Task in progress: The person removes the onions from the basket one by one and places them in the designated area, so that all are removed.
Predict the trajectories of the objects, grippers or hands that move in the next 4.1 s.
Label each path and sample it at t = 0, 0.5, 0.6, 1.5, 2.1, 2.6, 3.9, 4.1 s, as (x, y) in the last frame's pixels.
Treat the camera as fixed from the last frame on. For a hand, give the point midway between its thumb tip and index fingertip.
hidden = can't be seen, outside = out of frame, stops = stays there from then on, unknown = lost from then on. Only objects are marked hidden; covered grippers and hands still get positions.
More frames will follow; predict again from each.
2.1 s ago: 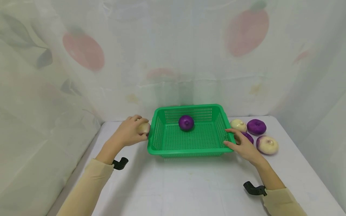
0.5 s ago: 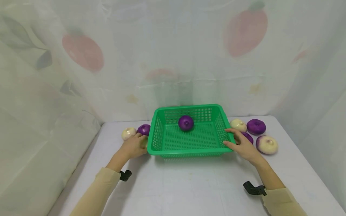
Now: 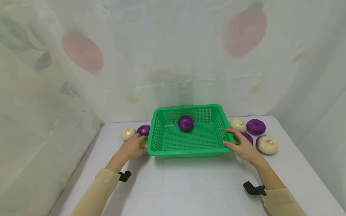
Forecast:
left hand: (144, 145) (143, 143) (142, 141) (149, 125) (164, 120) (173, 116) (188, 125) (189, 126)

